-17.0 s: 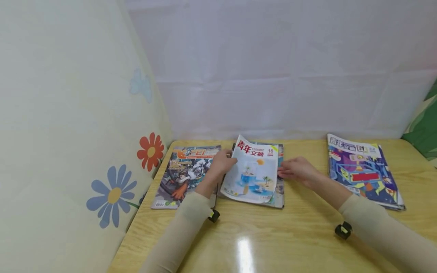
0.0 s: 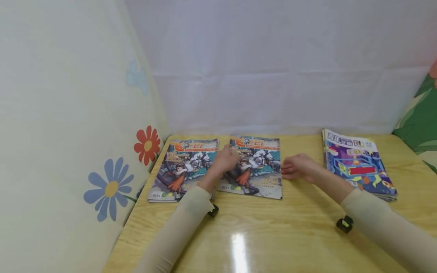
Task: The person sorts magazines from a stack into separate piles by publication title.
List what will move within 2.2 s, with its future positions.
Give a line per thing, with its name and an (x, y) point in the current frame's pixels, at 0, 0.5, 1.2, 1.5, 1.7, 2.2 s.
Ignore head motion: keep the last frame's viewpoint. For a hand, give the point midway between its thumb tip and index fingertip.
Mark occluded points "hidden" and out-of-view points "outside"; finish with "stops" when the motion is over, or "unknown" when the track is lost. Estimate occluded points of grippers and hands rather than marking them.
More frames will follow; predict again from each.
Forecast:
comic magazine with orange title: (253, 166) (254, 165) (247, 149) (232, 154) (221, 157) (195, 161)
left hand: (221, 150) (221, 152) (213, 138) (196, 143) (185, 147) (160, 157)
right hand: (268, 163) (268, 164) (254, 162) (243, 165) (233, 166) (207, 168)

